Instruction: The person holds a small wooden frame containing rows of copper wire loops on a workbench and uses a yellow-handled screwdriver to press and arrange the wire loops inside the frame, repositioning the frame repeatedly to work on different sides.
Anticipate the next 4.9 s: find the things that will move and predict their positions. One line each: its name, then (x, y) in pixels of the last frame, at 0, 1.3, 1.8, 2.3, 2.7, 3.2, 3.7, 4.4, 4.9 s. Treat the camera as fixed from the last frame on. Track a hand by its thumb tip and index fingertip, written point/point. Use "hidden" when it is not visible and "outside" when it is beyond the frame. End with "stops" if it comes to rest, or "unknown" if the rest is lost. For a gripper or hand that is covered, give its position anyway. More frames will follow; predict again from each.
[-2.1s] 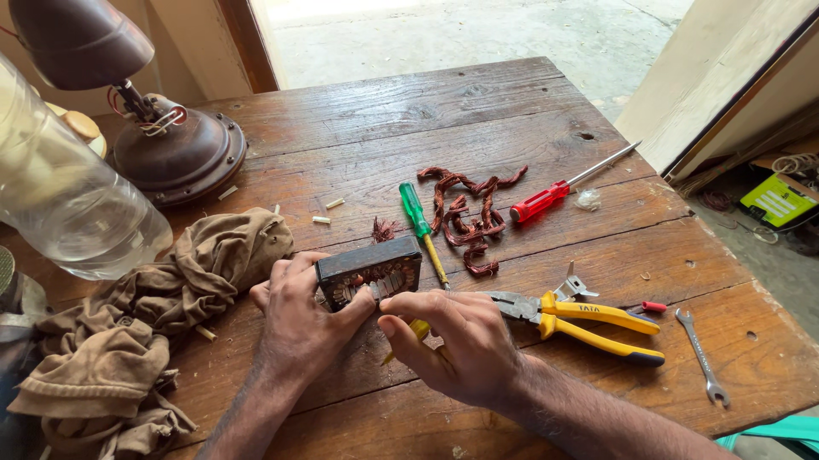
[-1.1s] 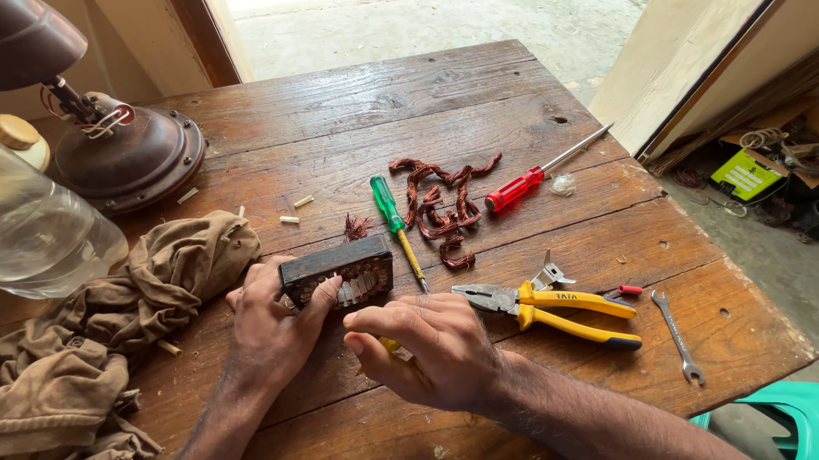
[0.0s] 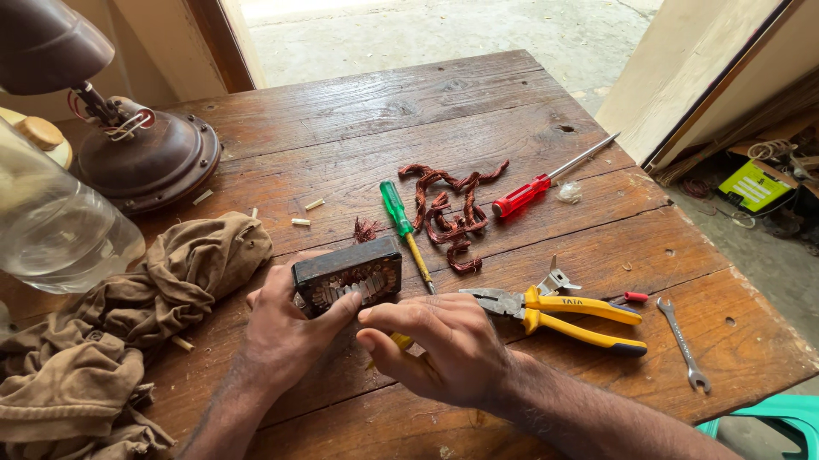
dark square stator frame with copper wire: (348, 277) (343, 261) (341, 264) (336, 256) (334, 265) (322, 263) (326, 258) (331, 258) (308, 263)
yellow-handled screwdriver: (399, 342) (380, 285) (375, 303) (373, 307) (374, 290) (378, 326) (364, 315) (371, 314) (335, 311)
left hand: (357, 299)/(340, 271) (331, 303)/(313, 238) (329, 302)/(296, 220) (333, 299)/(283, 215) (329, 311)/(287, 226) (328, 297)/(244, 212) (331, 312)/(297, 225) (338, 308)/(303, 229) (318, 312)/(273, 236)
right hand: (367, 345)/(372, 318) (353, 287)/(358, 269) (351, 310)/(349, 289) (353, 322)/(350, 300) (368, 293)/(368, 280) (361, 339)/(352, 316) (352, 328)/(341, 304) (374, 334)/(344, 307) (338, 327)/(304, 309)

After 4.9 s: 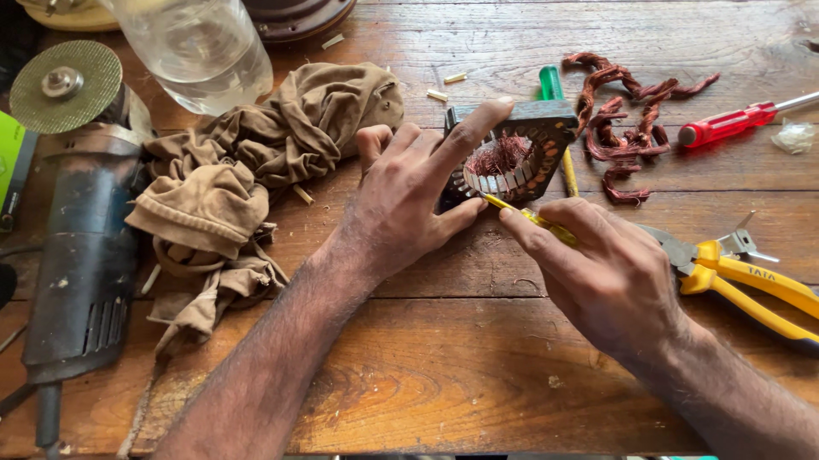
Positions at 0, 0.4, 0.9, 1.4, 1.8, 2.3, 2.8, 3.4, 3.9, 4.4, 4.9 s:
dark square stator frame with copper wire: (508, 155) (508, 146) (520, 147) (519, 141) (518, 137) (499, 150) (525, 177) (543, 201) (556, 197) (557, 239) (565, 265)
yellow-handled screwdriver: (540, 222) (557, 207) (551, 227) (557, 211) (527, 234) (585, 209) (653, 166) (646, 136) (784, 239) (647, 341) (653, 374)
left hand: (485, 216)/(495, 107) (474, 200)/(495, 98) (491, 205)/(512, 97) (491, 199)/(513, 90) (490, 200)/(509, 88) (469, 208)/(485, 104) (520, 251)/(552, 161) (512, 237)/(504, 220) (534, 266)/(513, 247) (539, 322)/(517, 291) (545, 350)/(524, 316)
right hand: (532, 243)/(505, 210) (531, 210)/(542, 188) (519, 220)/(529, 197) (542, 217)/(515, 206) (513, 245)/(500, 209) (575, 184)/(560, 173) (678, 125)/(634, 131) (666, 130)/(636, 128) outside/(817, 214) (636, 339)/(643, 315) (646, 370)/(648, 347)

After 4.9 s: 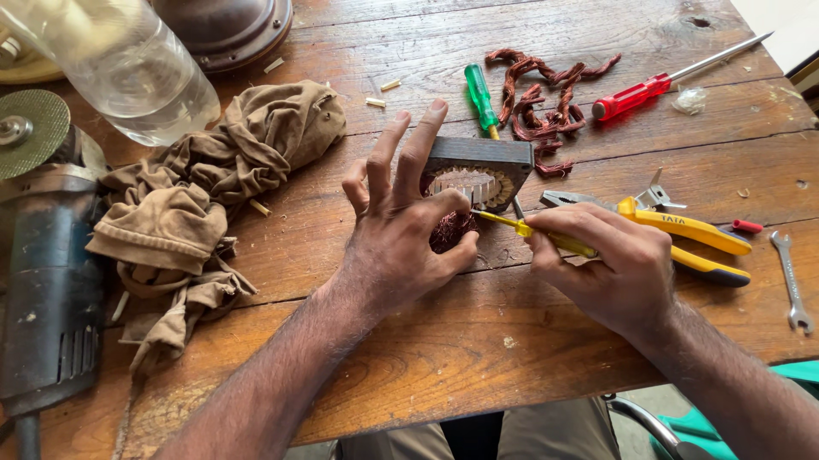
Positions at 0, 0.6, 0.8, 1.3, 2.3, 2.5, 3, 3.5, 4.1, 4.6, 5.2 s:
dark square stator frame with copper wire: (475, 175) (475, 167) (486, 166) (501, 164) (507, 170) (519, 174) (504, 175) (480, 200) (490, 199) (498, 207) (504, 206)
yellow-handled screwdriver: (540, 235) (546, 216) (577, 211) (573, 220) (605, 217) (624, 222) (609, 221) (558, 220) (578, 258) (578, 261) (587, 259)
left hand: (471, 244)/(452, 222) (473, 231)/(450, 205) (505, 225)/(459, 212) (502, 209)/(487, 207) (497, 229)/(483, 220) (525, 227)/(514, 196) (502, 219)/(485, 216) (519, 223)/(494, 192) (469, 263)/(449, 253) (494, 254)/(484, 239) (504, 256)/(486, 245)
right hand: (536, 235)/(533, 215) (537, 210)/(535, 191) (569, 202)/(568, 184) (556, 225)/(560, 201) (590, 213)/(593, 196) (606, 217)/(611, 198) (595, 214)/(597, 197) (546, 221)/(556, 202) (541, 234)/(561, 219) (548, 250)/(563, 231) (561, 251)/(573, 234)

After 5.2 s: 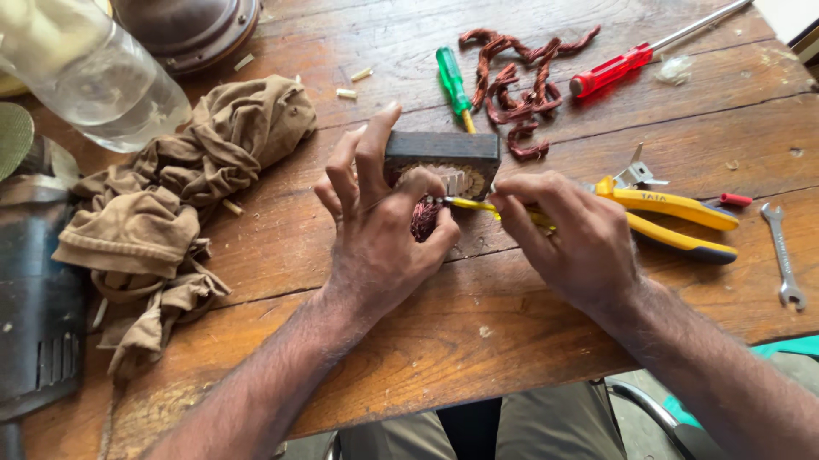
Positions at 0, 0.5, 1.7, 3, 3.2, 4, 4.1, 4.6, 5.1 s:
dark square stator frame with copper wire: (442, 167) hidden (452, 204) (377, 190) (376, 191) (384, 209) (385, 211) (385, 216) (376, 218)
yellow-handled screwdriver: (518, 213) hidden (527, 271) (382, 249) (388, 243) (395, 270) (396, 279) (395, 284) (369, 287)
right hand: (493, 207)/(502, 187) (531, 245)/(555, 248) (495, 278)/(501, 259) (360, 245)/(371, 223) (364, 236)/(380, 222) (374, 267)/(394, 266) (372, 276)/(395, 277) (371, 274)/(387, 269) (344, 272)/(367, 260)

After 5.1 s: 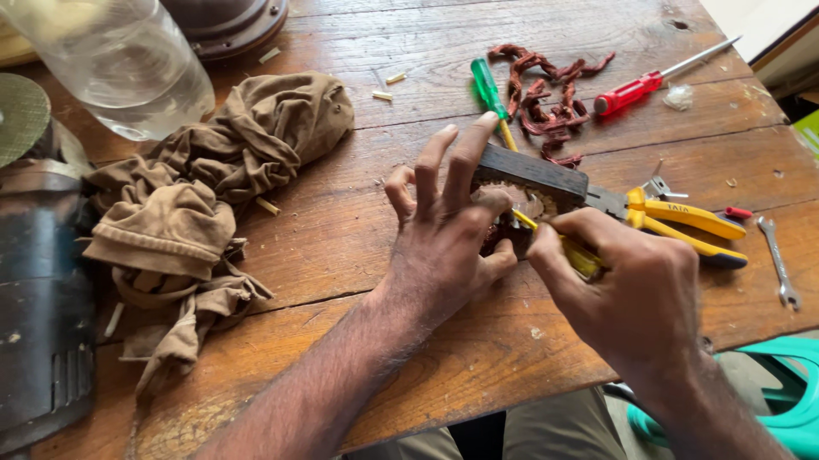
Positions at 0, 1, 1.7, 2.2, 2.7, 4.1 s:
dark square stator frame with copper wire: (527, 189) (515, 193) (512, 197) (511, 203) (512, 200) (514, 197)
yellow-handled screwdriver: (559, 243) (561, 252) (551, 259) (547, 267) (550, 264) (533, 259)
left hand: (511, 254)/(501, 208) (497, 255)/(491, 211) (505, 264)/(494, 220) (500, 268)/(494, 225) (500, 263)/(497, 222) (506, 252)/(489, 203)
right hand: (537, 229)/(549, 220) (541, 253)/(550, 219) (538, 238)/(537, 234) (537, 258)/(533, 237) (540, 256)/(536, 232) (520, 247)/(531, 228)

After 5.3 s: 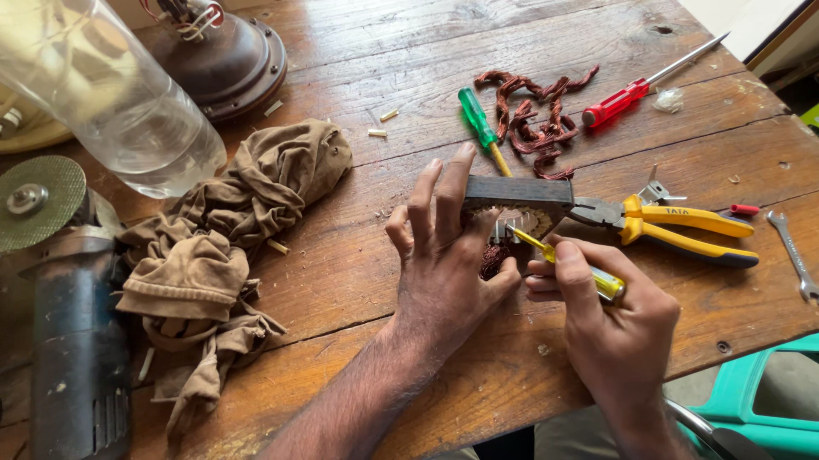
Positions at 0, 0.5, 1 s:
right hand: (565, 249)/(551, 240) (542, 243)/(543, 235) (577, 240)/(557, 236)

